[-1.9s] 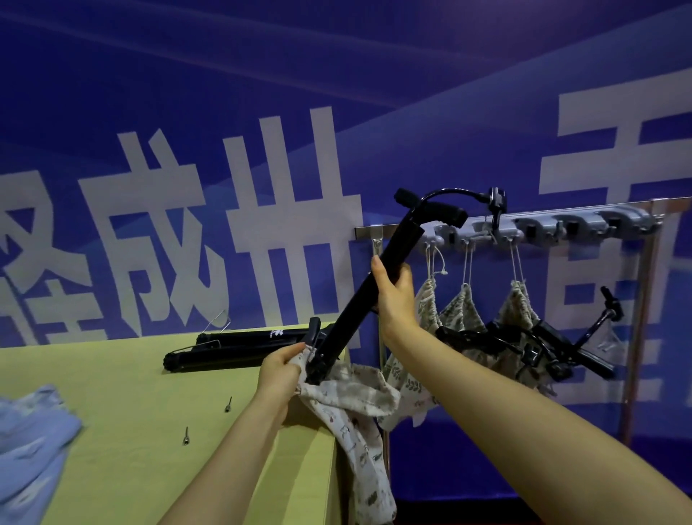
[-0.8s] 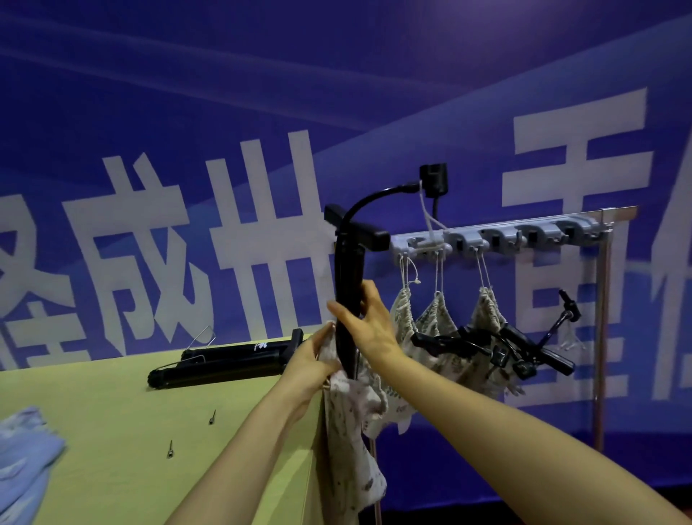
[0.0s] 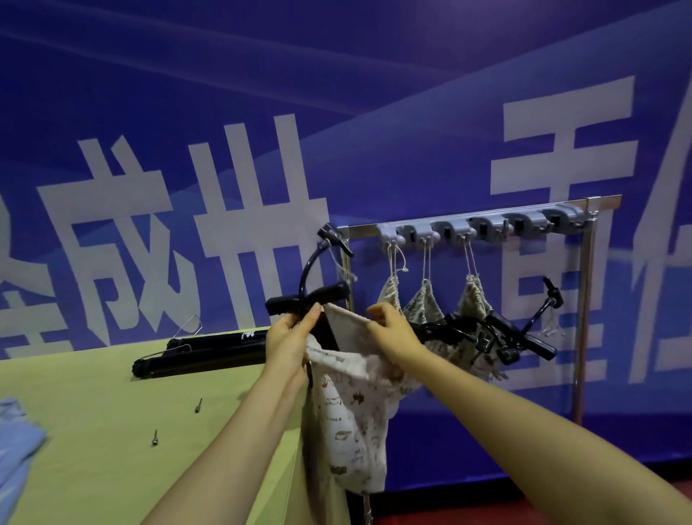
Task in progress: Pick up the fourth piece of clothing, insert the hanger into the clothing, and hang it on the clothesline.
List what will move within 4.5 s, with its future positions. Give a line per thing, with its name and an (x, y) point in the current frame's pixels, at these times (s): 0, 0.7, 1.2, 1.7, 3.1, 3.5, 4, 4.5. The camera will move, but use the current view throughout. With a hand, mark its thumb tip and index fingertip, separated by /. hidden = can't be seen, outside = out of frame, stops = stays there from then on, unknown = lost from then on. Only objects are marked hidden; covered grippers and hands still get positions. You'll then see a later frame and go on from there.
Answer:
black hand air pump: (322, 330) (310, 333) (309, 334) (350, 356) (491, 297) (481, 295) stops
white drawstring bag with brown print: (353, 406) (350, 410) (348, 413) (371, 424) (546, 345) (533, 341) stops
left hand: (318, 306)/(320, 309) (309, 308)/(310, 313) (306, 312)/(308, 316) (359, 344)/(356, 351) (499, 272)/(507, 287) (487, 270)/(493, 287) (482, 271)/(487, 289) (487, 269)/(492, 285)
right hand: (369, 321)/(365, 312) (383, 341)/(384, 346) (374, 350)/(385, 357) (415, 302)/(422, 319) (516, 229)/(508, 225) (507, 223)/(493, 222) (503, 226)/(501, 226) (502, 222)/(497, 222)

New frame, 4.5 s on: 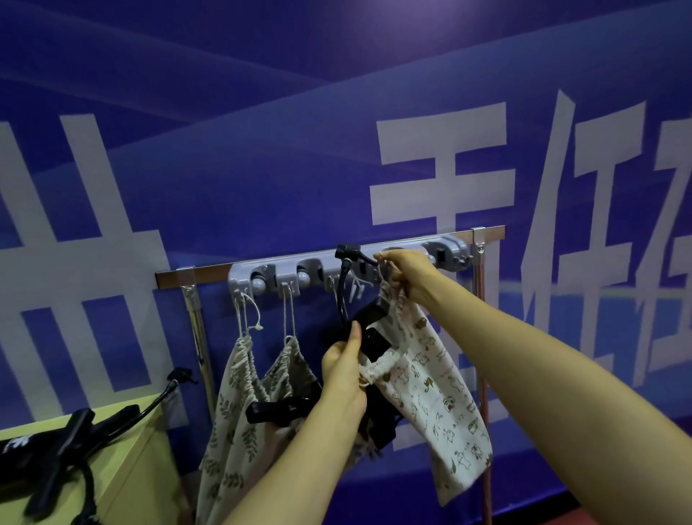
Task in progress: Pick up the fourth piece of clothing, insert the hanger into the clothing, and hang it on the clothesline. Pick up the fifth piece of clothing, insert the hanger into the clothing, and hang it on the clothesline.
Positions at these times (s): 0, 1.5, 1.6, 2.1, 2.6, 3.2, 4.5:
black hand air pump: (373, 342) (411, 439) stops
white drawstring bag with brown print: (432, 395) (415, 362) stops
left hand: (360, 324)/(366, 344) (74, 468)/(64, 488) outside outside outside unknown
right hand: (381, 259)/(376, 260) (124, 361)/(154, 382) (25, 415)/(67, 431) outside outside outside (117, 469)/(118, 486)

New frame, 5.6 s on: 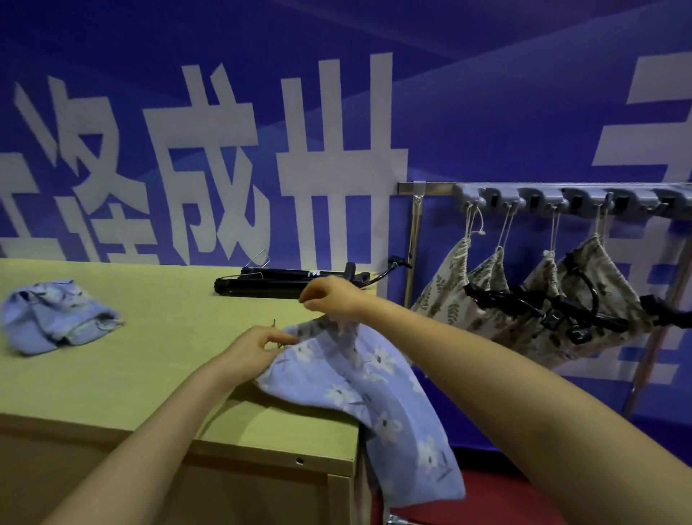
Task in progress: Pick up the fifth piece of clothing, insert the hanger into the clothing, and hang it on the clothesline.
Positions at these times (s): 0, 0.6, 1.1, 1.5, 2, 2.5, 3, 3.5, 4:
blue floral drawstring bag: (368, 395) (325, 393) (361, 400) (380, 375) (400, 378) (378, 372) (374, 376) (373, 368) (368, 358)
black hand air pump: (281, 287) (281, 287) (281, 287) (281, 287) (281, 287) (292, 282) (287, 284) (285, 249) (350, 225)
left hand: (289, 350)/(301, 341) (282, 355)/(287, 350) (284, 353)/(292, 342) (335, 322)/(339, 282) (366, 342)/(353, 297) (346, 332)/(347, 295) (336, 330)/(344, 303) (332, 282)/(345, 297) (364, 244)/(362, 279)
right hand: (306, 303)/(302, 300) (265, 320)/(284, 329) (290, 305)/(290, 312) (373, 319)/(378, 322) (394, 312)/(402, 318) (341, 277)/(344, 265) (324, 287)/(323, 276) (328, 260)/(326, 241) (410, 248)/(407, 228)

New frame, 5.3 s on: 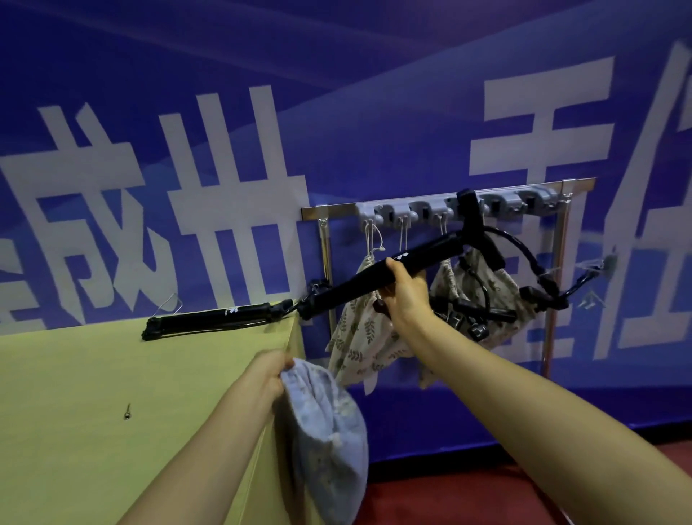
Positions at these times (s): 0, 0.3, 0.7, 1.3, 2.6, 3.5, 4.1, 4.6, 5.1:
blue floral drawstring bag: (328, 433) (319, 428) (317, 406) (315, 404) (333, 387) (329, 398) (337, 400) (348, 388) (364, 371)
black hand air pump: (384, 273) (372, 280) (333, 294) (307, 317) (316, 324) (304, 333) (311, 333) (327, 330) (359, 403)
left hand: (286, 368)/(294, 367) (287, 354)/(288, 319) (295, 336)/(307, 298) (297, 277)/(299, 284) (306, 288)/(310, 300) (289, 303)/(288, 328) (299, 305)/(300, 335) (316, 319)/(313, 315) (353, 401)/(359, 393)
right hand: (384, 260)/(393, 260) (369, 264)/(378, 258) (313, 308)/(324, 293) (319, 335)/(319, 336) (355, 338)/(360, 339) (393, 335)/(389, 339) (397, 331)/(392, 337) (414, 320)/(417, 321) (385, 311)/(393, 307)

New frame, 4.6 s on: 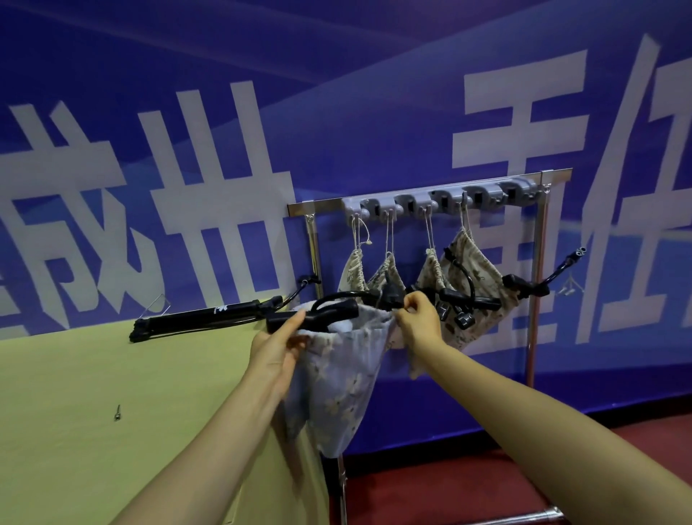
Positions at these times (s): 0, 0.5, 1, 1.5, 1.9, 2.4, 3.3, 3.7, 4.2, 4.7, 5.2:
black hand air pump: (515, 284) (515, 284) (515, 284) (515, 284) (515, 284) (515, 284) (480, 307) (461, 310) (440, 309) (445, 311) (478, 315)
white drawstring bag with brown print: (476, 284) (476, 284) (476, 284) (476, 284) (476, 284) (476, 284) (459, 296) (451, 301) (452, 303) (457, 294) (462, 292)
blue floral drawstring bag: (338, 379) (353, 362) (368, 403) (445, 403) (566, 409) (608, 345) (601, 329) (596, 335) (561, 330) (521, 302) (535, 299)
black hand air pump: (316, 323) (348, 392) (339, 397) (391, 389) (520, 367) (568, 329) (649, 358) outside (628, 282) hidden hidden
left hand: (304, 313)/(301, 309) (343, 392)/(349, 383) (356, 369)/(328, 331) (404, 337)/(410, 326) (520, 320)/(527, 329) (549, 281)/(559, 290) (496, 290)/(491, 299) (472, 289)/(479, 293) (450, 285)/(455, 292) (478, 289)/(453, 296) (507, 297)/(504, 276)
right hand: (401, 311)/(404, 311) (372, 303)/(380, 299) (355, 318)/(365, 311) (401, 315)/(406, 305) (526, 288)/(531, 280) (553, 258)/(569, 254) (563, 236)/(581, 229) (569, 231)/(586, 224) (526, 231)/(539, 225) (504, 207)/(507, 204) (511, 206)/(513, 204)

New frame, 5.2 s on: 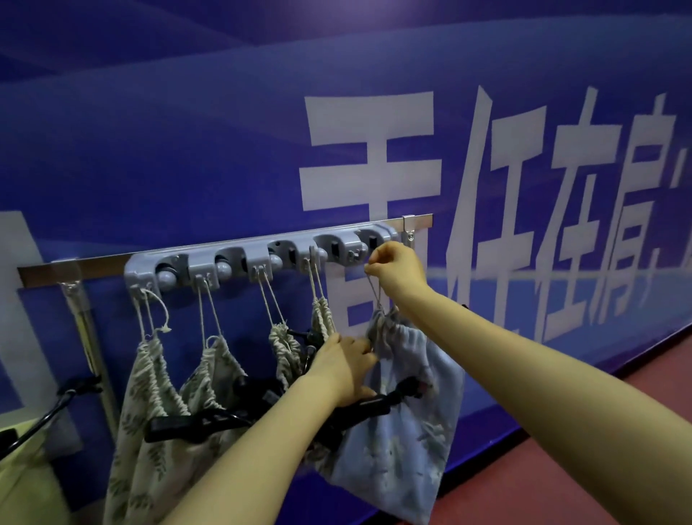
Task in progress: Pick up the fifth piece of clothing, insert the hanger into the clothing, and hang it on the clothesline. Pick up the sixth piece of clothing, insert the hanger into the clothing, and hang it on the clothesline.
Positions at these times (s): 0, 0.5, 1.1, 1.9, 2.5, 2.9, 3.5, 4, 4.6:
black hand air pump: (341, 417) (347, 419) (323, 417) (327, 411) (325, 420) (321, 419) (321, 419) (321, 419) hidden
white drawstring bag with brown print: (322, 379) (336, 381) (325, 342) (323, 328) (322, 330) (329, 345) (329, 345) (329, 345) hidden
blue floral drawstring bag: (402, 417) (447, 408) (377, 391) (369, 381) (365, 379) (373, 401) (388, 395) (388, 395) hidden
black hand air pump: hidden hidden (414, 380) (393, 360) (396, 378) (402, 385) (441, 367) hidden hidden
left hand: (375, 385)/(372, 352) (400, 416)/(419, 365) (392, 333)/(375, 348) (346, 335)/(352, 340) (344, 349)/(350, 354) (361, 357)/(362, 368) (140, 463)/(167, 460) outside unknown
right hand: (369, 265)/(370, 264) (389, 264)/(389, 261) (345, 256)/(347, 251) (365, 244)/(360, 241) (360, 271)/(362, 268) (360, 305)/(375, 293) (145, 418)/(188, 379) outside unknown

